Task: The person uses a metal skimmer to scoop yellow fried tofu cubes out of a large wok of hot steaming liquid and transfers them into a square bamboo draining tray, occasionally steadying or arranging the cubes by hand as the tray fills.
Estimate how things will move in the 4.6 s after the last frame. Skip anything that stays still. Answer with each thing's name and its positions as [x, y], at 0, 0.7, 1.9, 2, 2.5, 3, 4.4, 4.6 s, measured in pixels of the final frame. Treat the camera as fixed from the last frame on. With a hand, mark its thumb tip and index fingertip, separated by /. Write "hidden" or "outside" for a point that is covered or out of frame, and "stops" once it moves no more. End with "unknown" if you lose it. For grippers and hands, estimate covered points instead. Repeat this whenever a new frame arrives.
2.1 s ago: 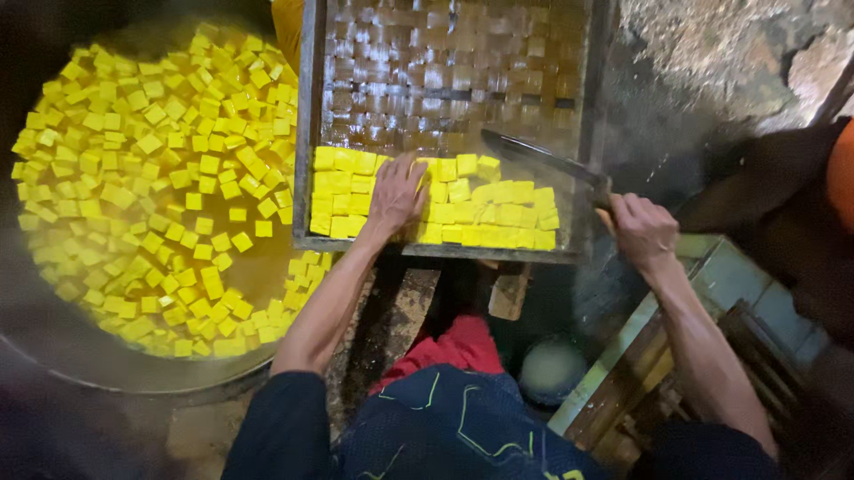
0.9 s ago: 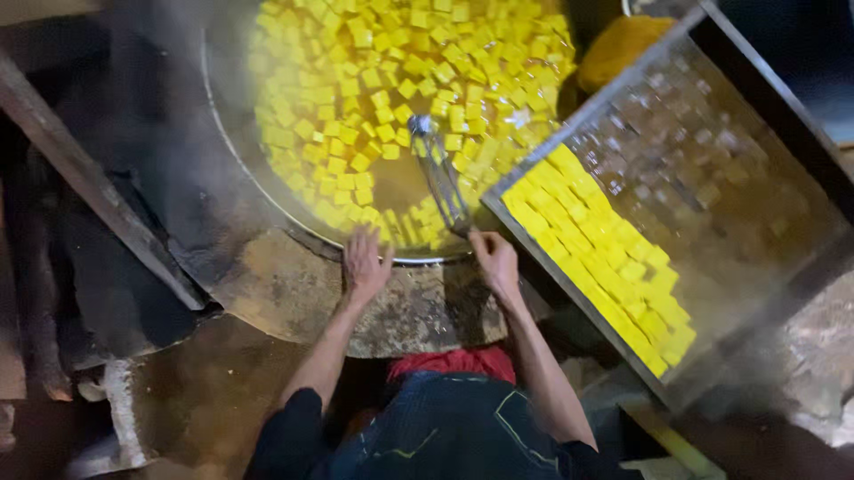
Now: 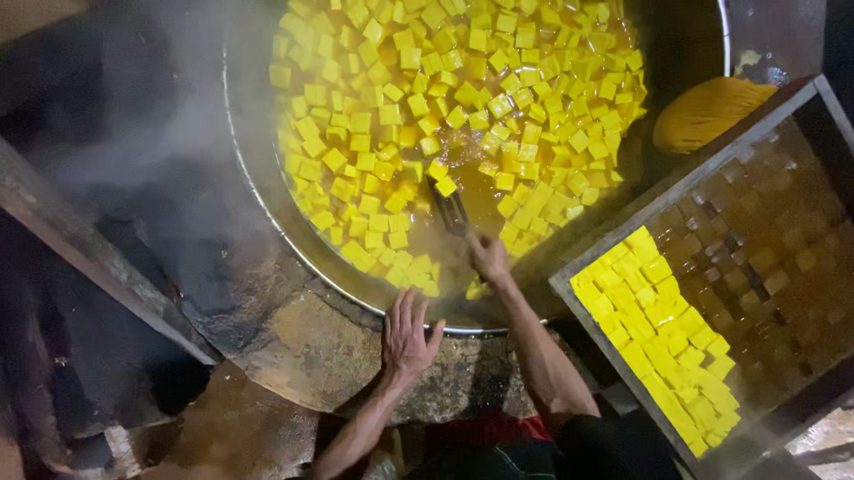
slotted metal skimmer: [451, 208] [549, 194] [801, 473] [775, 464] outside outside [441, 174] [437, 170]
scoopful of yellow tofu cubes: [440, 177] [580, 155] [795, 476] [795, 476] [795, 476] hidden hidden hidden
left hand: [442, 324]/[423, 299] [422, 318]/[408, 295] [678, 392]/[691, 380] [712, 405]/[725, 393] [717, 433]/[738, 433] [723, 394]/[726, 386] [451, 335]/[425, 304] [451, 337]/[426, 304]
right hand: [465, 226]/[469, 240] [550, 271]/[560, 257] outside outside outside outside [461, 203]/[469, 209] [470, 227]/[473, 229]

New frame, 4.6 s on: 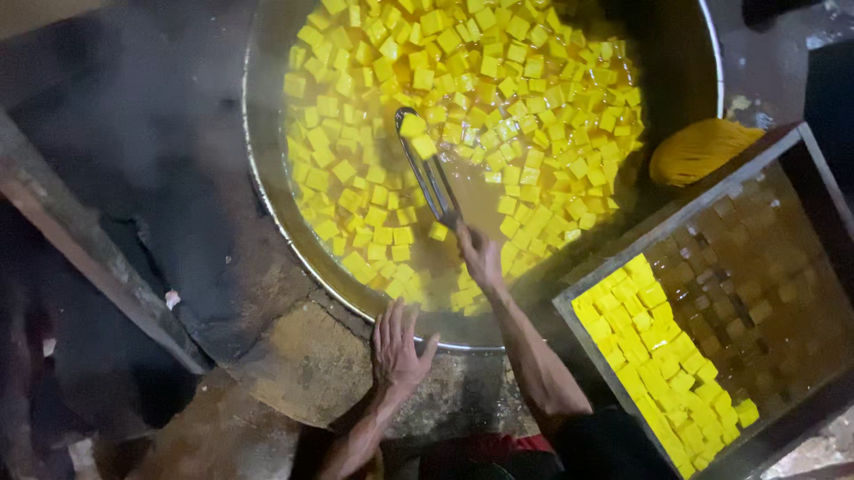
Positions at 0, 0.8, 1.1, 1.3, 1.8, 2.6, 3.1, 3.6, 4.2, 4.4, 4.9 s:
slotted metal skimmer: [430, 173] [472, 206] [459, 190] [466, 180] [473, 163] [449, 235] [480, 178] [681, 312] [707, 362] [675, 362] [712, 371]
scoopful of yellow tofu cubes: [419, 136] [468, 184] [462, 174] [467, 157] [474, 134] [439, 216] [476, 157] [680, 302] [649, 316] stops
left hand: [435, 337]/[412, 304] [433, 342]/[411, 308] [431, 342]/[412, 315] [431, 342]/[413, 314] [427, 343]/[412, 318] [420, 339]/[410, 319] [398, 334]/[384, 315] [434, 310]/[437, 296] [594, 298]/[604, 281] [614, 300]/[627, 271] [593, 301]/[601, 285]
right hand: [459, 230]/[461, 232] [478, 226]/[487, 226] [465, 218]/[463, 230] [466, 206]/[475, 214] [475, 197]/[477, 202] [461, 264]/[470, 256] [510, 263]/[507, 256] [695, 374]/[702, 369] [696, 428]/[710, 427] [681, 435]/[688, 431] [702, 439]/[710, 439]

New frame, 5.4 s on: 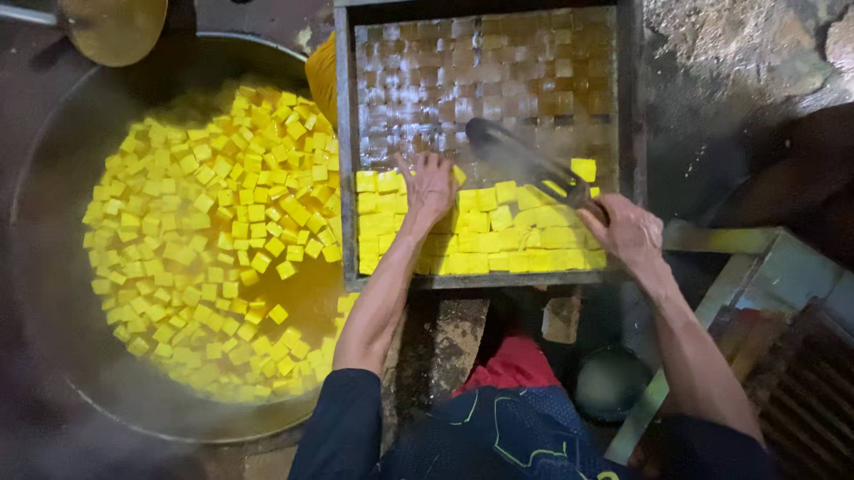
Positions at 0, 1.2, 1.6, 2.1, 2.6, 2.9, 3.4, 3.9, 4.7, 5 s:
slotted metal skimmer: [530, 163] [487, 144] [319, 282] [293, 258] [285, 261] [265, 258] [212, 266] [431, 200] [561, 130] [613, 165]
scoopful of yellow tofu cubes: hidden hidden hidden hidden [259, 255] [239, 257] [176, 254] [398, 186] [489, 169] [499, 167]
left hand: [452, 177]/[449, 162] [305, 359]/[285, 353] [324, 365]/[292, 370] [329, 367]/[303, 370] [333, 364]/[312, 366] [326, 366]/[304, 368] [329, 371]/[310, 372] [323, 387]/[301, 388] [422, 258]/[405, 248] [505, 157]/[496, 132]
right hand: [581, 216]/[595, 205] [548, 192]/[561, 177] [364, 289]/[377, 281] [297, 264]/[312, 253] [310, 272]/[324, 260] [279, 269]/[293, 259] [257, 279]/[269, 277] [495, 227]/[499, 216] [623, 166]/[637, 152] [665, 199]/[686, 189]

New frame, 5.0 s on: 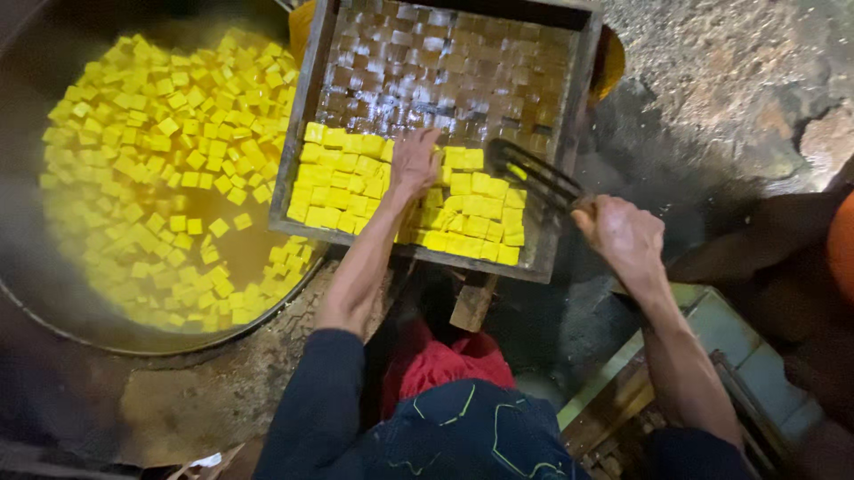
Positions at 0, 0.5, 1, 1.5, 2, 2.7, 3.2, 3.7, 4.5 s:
slotted metal skimmer: [536, 176] [512, 161] [226, 225] [227, 211] [155, 199] [480, 171] [566, 164] [570, 180] [240, 233]
scoopful of yellow tofu cubes: hidden hidden hidden hidden [134, 187] [459, 148] [493, 167] [490, 175] hidden
left hand: [444, 147]/[441, 122] [355, 229]/[346, 209] [249, 303]/[220, 294] [268, 299]/[242, 294] [262, 305]/[233, 298] [238, 311]/[217, 303] [346, 236]/[333, 220] [487, 177]/[481, 146] [237, 305]/[215, 304]
right hand: [573, 216]/[594, 213] [558, 202]/[575, 193] [282, 241]/[299, 249] [253, 227]/[277, 231] [181, 214]/[204, 218] [527, 225]/[541, 222] [601, 208]/[621, 205] [613, 225]/[634, 222] [308, 251]/[323, 245]

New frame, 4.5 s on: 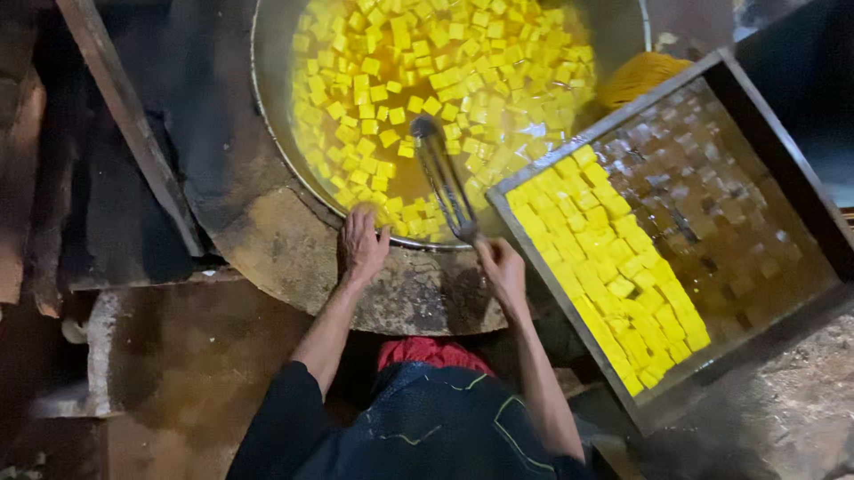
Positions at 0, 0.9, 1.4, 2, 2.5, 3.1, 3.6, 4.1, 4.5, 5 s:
slotted metal skimmer: [444, 183] [421, 144] [616, 310] outside [607, 296] [443, 207] [455, 151] [430, 78] [611, 185] [659, 217]
small yellow tofu scrap: hidden [412, 109] [652, 262] hidden hidden hidden hidden hidden hidden hidden
scoopful of yellow tofu cubes: hidden hidden hidden hidden hidden hidden [453, 137] [432, 58] [604, 166] [614, 198]
left hand: [388, 227]/[374, 209] [392, 241]/[377, 221] [387, 234]/[384, 214] [580, 382]/[600, 375] [485, 251]/[483, 225] [420, 255]/[408, 240] [418, 259]/[408, 243] [407, 257]/[397, 242] [394, 240]/[390, 229] [469, 196]/[469, 180]
right hand: [480, 245]/[488, 248] [434, 197]/[438, 204] [565, 385]/[573, 386] outside [569, 389]/[580, 383] [450, 230]/[460, 244] [453, 165]/[462, 166] [448, 143]/[448, 149] [621, 259]/[628, 260] [659, 281]/[673, 284]

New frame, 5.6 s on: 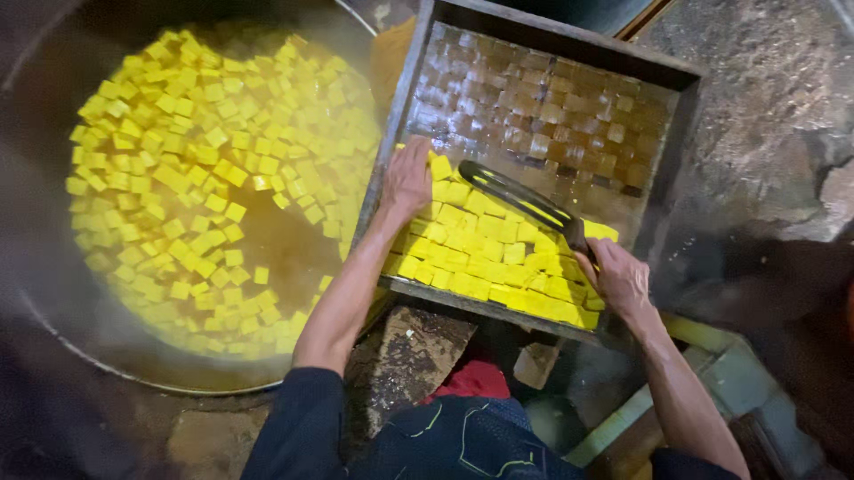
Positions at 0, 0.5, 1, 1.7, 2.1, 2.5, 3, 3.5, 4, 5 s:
slotted metal skimmer: [524, 203] [569, 201] [549, 176] [289, 251] [236, 209] [275, 222] [254, 227] [240, 251] [245, 221] [588, 179]
scoopful of yellow tofu cubes: hidden hidden hidden hidden [200, 188] [271, 216] [232, 220] [209, 245] [217, 210] [525, 192]
left hand: [429, 166]/[430, 132] [505, 185]/[504, 160] [460, 241]/[466, 215] [309, 346]/[283, 337] [320, 353]/[298, 342] [316, 352]/[300, 344] [316, 351]/[298, 344] [317, 353]/[299, 344] [312, 356]/[295, 350] [441, 227]/[434, 210]
right hand: [578, 256]/[589, 241] [591, 278]/[607, 271] [580, 256]/[596, 247] [311, 268]/[331, 268] [256, 229]/[275, 230] [315, 261]/[326, 258] [272, 233]/[286, 218] [255, 258]/[271, 251] [321, 261]/[328, 251] [633, 232]/[651, 226]

